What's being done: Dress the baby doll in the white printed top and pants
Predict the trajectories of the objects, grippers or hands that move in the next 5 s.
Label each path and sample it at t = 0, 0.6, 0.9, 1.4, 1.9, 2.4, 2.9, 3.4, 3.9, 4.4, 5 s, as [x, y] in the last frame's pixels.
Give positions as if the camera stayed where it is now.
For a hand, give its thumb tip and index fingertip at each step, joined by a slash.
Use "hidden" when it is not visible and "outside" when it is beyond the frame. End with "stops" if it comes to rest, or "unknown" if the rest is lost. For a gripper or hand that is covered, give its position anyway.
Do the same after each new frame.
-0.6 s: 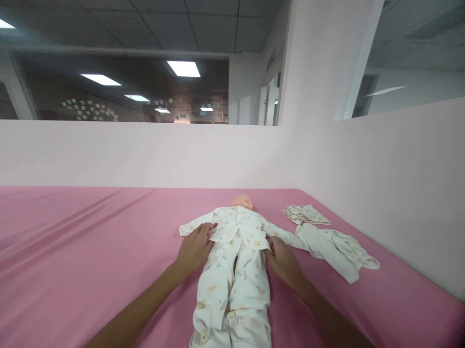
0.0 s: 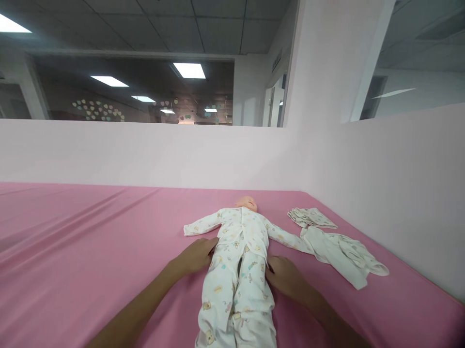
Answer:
left hand: [215, 255]/[215, 257] [231, 241]/[234, 245] [235, 250]/[233, 257] [215, 237]/[215, 225] [212, 252]/[211, 236] [218, 258]/[219, 239] stops
right hand: [265, 265]/[273, 276] [253, 243]/[249, 248] [244, 251]/[242, 257] [271, 235]/[274, 225] [266, 253]/[260, 245] [261, 252]/[260, 237] unknown

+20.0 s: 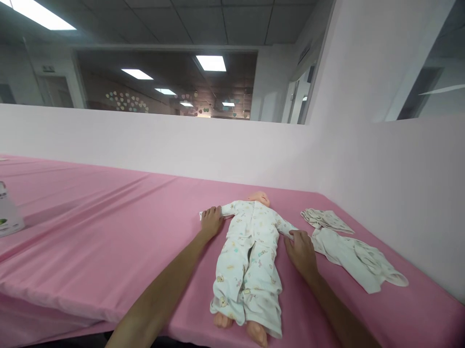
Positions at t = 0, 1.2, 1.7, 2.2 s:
right hand: [287, 235]/[288, 233] [264, 202]/[262, 203] unknown

